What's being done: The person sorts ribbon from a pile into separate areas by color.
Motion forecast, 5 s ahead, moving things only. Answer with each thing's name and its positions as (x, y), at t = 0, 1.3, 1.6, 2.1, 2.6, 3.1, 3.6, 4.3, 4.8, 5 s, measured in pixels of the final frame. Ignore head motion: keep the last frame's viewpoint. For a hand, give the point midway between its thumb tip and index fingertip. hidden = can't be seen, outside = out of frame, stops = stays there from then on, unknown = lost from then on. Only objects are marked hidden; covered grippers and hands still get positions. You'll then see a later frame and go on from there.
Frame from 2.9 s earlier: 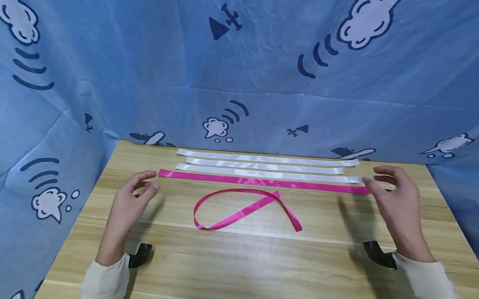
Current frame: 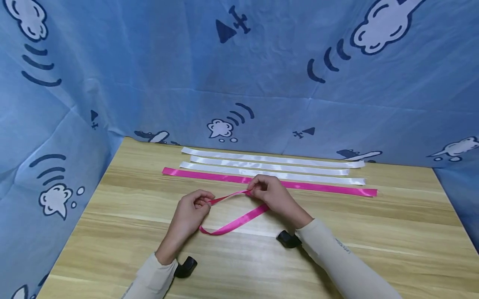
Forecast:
pink satin ribbon: (226, 198) (235, 199) (238, 198) (249, 197) (258, 196) (264, 194) (265, 193) (264, 191) stops
left hand: (220, 202) (227, 200) (225, 200) (221, 199) (213, 194) (204, 191) (194, 188) (178, 182) (168, 177) (166, 177)
right hand: (257, 192) (292, 190) (304, 189) (323, 191) (343, 192) (355, 193) (362, 192) (369, 194) (371, 196) (373, 196)

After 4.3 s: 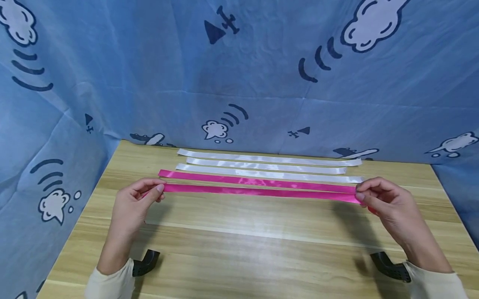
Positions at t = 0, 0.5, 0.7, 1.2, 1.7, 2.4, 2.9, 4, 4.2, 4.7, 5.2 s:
pink satin ribbon: (260, 192) (258, 191) (258, 191) (257, 191) (259, 192) (263, 193) (265, 195) (269, 197) (269, 197) (267, 196) (266, 194)
left hand: (173, 184) (164, 180) (161, 180) (154, 178) (148, 179) (139, 180) (135, 181) (142, 183) (146, 183) (153, 182) (160, 181)
right hand: (365, 192) (367, 195) (369, 195) (373, 198) (384, 201) (403, 200) (412, 199) (419, 198) (413, 198) (399, 197) unknown

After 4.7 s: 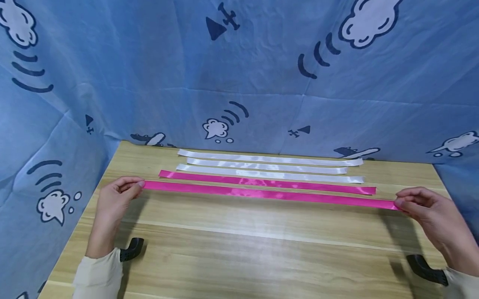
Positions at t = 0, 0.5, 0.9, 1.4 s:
left hand: (153, 181) (159, 181) (161, 181) (164, 180)

